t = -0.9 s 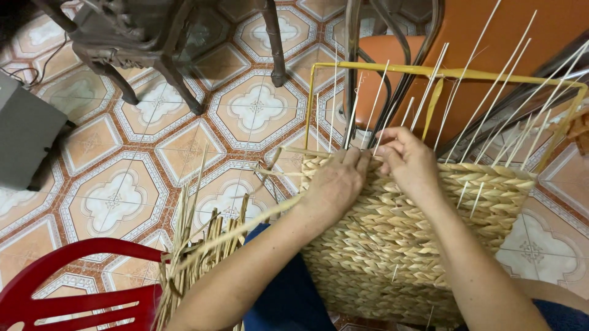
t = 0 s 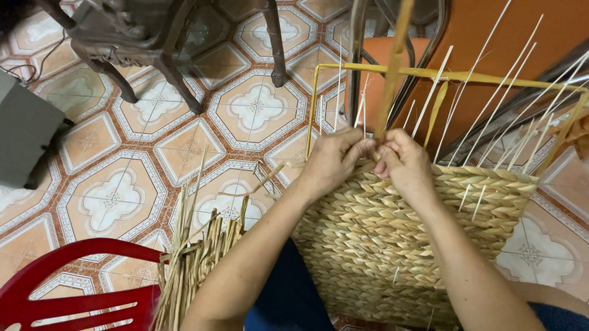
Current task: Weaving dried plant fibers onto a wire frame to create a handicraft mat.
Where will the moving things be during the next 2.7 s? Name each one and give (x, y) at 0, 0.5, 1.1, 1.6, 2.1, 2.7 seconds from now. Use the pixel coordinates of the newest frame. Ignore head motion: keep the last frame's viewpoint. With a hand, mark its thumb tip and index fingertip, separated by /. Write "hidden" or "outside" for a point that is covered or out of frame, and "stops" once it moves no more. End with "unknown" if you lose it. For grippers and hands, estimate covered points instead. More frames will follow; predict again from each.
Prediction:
long dried fiber strand: (394, 69) (258, 163) (234, 171) (227, 170) (224, 244) (226, 240)
dried fiber strand: (274, 172) (274, 194) (242, 187) (301, 94) (271, 108) (258, 167)
left hand: (371, 145)/(369, 144) (346, 170)/(339, 155) (337, 153)/(336, 151) (348, 171)/(347, 160) (346, 145)/(357, 150) (316, 174)/(316, 152)
right hand: (383, 149)/(378, 147) (370, 150)/(369, 148) (349, 162)/(351, 155) (363, 150)/(363, 150) (354, 152)/(352, 149) (350, 152)/(353, 149)

